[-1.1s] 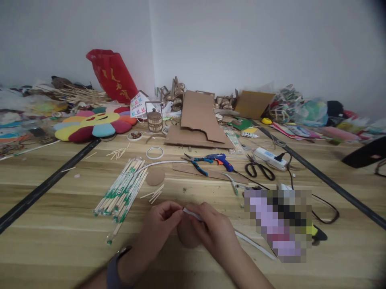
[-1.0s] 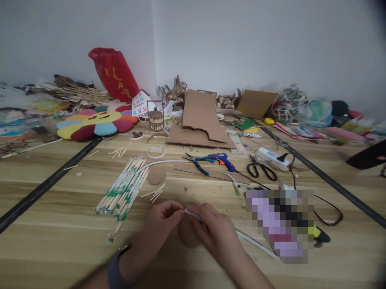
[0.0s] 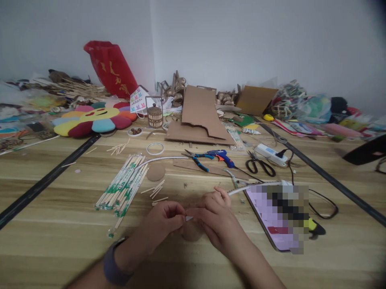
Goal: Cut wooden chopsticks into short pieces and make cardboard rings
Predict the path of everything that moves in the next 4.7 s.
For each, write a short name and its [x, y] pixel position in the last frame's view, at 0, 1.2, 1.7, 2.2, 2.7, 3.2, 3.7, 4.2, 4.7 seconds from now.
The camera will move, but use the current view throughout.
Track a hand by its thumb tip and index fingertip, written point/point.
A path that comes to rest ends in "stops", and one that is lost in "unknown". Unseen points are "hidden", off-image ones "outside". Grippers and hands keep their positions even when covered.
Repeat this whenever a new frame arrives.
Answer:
narrow corrugated cardboard strip: [234, 192] [233, 193] [207, 185] [206, 184] [203, 183] [196, 181] [195, 183] [196, 182] [213, 185]
right hand: [201, 213]/[184, 212] [198, 211]/[182, 208] [194, 213]/[191, 214] [197, 213]/[196, 221] [197, 214]/[196, 224] [198, 214]/[197, 223] [194, 214]/[194, 229] [195, 215]/[194, 230] [218, 190]/[223, 185]

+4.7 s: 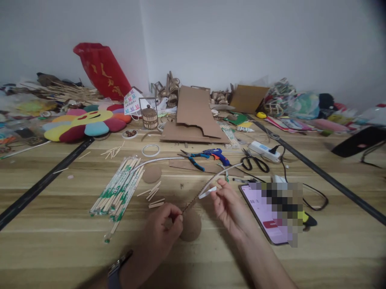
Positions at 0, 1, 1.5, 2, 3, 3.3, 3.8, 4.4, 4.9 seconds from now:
narrow corrugated cardboard strip: [209, 184] [210, 194] [211, 198] [211, 200] [233, 205] [227, 203] [208, 210] [209, 214] [210, 213]
brown cardboard disc: [190, 226] [190, 226] [190, 226] [190, 226] [189, 223] [175, 224] [178, 211] stops
white tape backing paper: [209, 192] [280, 185] hidden hidden hidden hidden hidden hidden hidden
left hand: [178, 215]/[180, 222] [172, 207]/[165, 206] unknown
right hand: [213, 189]/[219, 183] [292, 183]/[286, 187] [325, 182]/[330, 181] [278, 167]/[271, 167] [234, 205]/[232, 206] [223, 203]/[222, 205] [199, 216]/[196, 217] stops

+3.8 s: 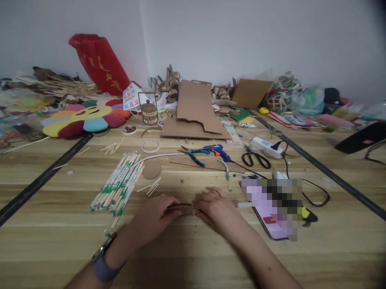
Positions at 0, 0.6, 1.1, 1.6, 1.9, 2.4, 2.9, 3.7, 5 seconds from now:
narrow corrugated cardboard strip: [208, 206] [209, 210] [210, 209] [211, 209] [211, 210] [210, 210] [201, 210] [204, 209] [206, 207]
left hand: [180, 211]/[179, 214] [180, 211]/[180, 216] [181, 211]/[181, 214] [180, 212]/[180, 214] [180, 212]/[181, 215] [178, 212]/[181, 213] [164, 217]/[166, 218] [166, 217]/[171, 217] [173, 213]/[183, 200]
right hand: [199, 212]/[197, 212] [197, 212]/[196, 213] [198, 212]/[196, 213] [198, 211]/[196, 213] [198, 212]/[197, 214] [190, 213]/[185, 212] [192, 212]/[186, 212] [195, 211]/[191, 214] [197, 208]/[192, 209]

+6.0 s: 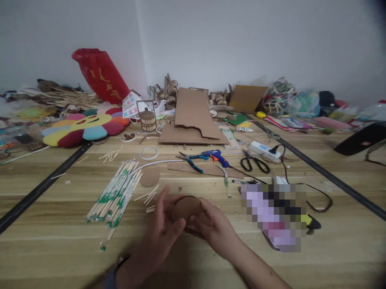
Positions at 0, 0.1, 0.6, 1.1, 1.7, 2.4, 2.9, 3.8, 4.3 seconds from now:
narrow corrugated cardboard strip: [198, 234] [197, 232] [189, 226] [199, 207] [200, 203] [194, 196] [191, 192] [191, 194] [192, 195]
brown cardboard disc: [186, 211] [187, 212] [168, 204] [159, 197] [165, 203] [165, 204] [164, 204] [170, 211] [172, 213]
left hand: [181, 216]/[167, 186] [179, 212]/[163, 185] [172, 198]/[166, 186] [163, 189]/[157, 179] [170, 197]/[165, 186] unknown
right hand: [191, 216]/[190, 212] [193, 218]/[189, 210] [195, 227]/[185, 221] [189, 215]/[195, 204] [208, 198]/[209, 201] [227, 196]/[225, 191] [180, 204]/[184, 211] [185, 208]/[184, 211] [188, 203]/[186, 206]

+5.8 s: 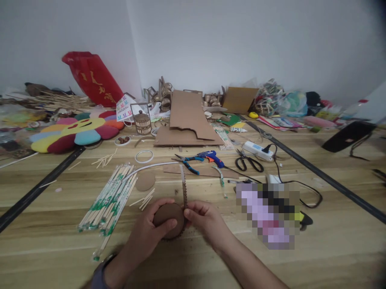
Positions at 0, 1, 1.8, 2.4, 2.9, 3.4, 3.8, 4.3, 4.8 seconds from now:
narrow corrugated cardboard strip: [185, 201] [185, 203] [185, 205] [182, 212] [185, 220] [176, 222] [174, 224] [173, 227] [173, 223]
brown cardboard disc: [169, 221] [167, 213] [169, 222] [170, 224] [169, 228] stops
left hand: [174, 219]/[171, 204] [173, 210]/[170, 201] [176, 220]/[173, 221] [176, 222]/[172, 221] [175, 219]/[174, 220] [183, 229]/[175, 237] [183, 229]/[173, 239] [182, 230]/[174, 238] [175, 229]/[172, 221]
right hand: [183, 211]/[181, 216] [180, 213]/[183, 218] [182, 214]/[183, 211] [179, 218]/[181, 217] [185, 213]/[182, 206] [175, 227]/[175, 226] [175, 230]/[172, 226] [175, 227]/[171, 229] [180, 222]/[175, 219]

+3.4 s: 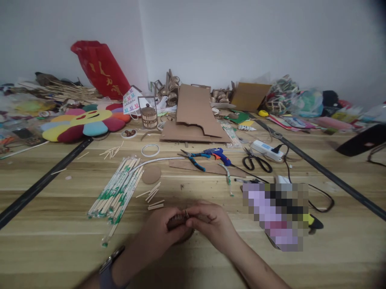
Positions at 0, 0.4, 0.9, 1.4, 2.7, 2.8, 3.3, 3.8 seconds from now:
narrow corrugated cardboard strip: [183, 216] [181, 218] [179, 220] [180, 217] [184, 210] [186, 210] [188, 221] [195, 252]
brown cardboard disc: [180, 225] [179, 225] [178, 224] [179, 223] [185, 223] [186, 223] [188, 225] [186, 250]
left hand: [189, 223]/[181, 231] [190, 224]/[179, 232] [188, 224]/[180, 231] [182, 223]/[178, 215] [184, 213]/[187, 218] [184, 215]/[188, 220] [186, 228]/[190, 224] [185, 281]/[204, 225]
right hand: [183, 221]/[182, 220] [183, 224]/[179, 220] [182, 221]/[177, 222] [187, 216]/[182, 213] [187, 213]/[186, 210] [188, 213]/[187, 211] [192, 222]/[192, 220] [190, 262]/[187, 250]

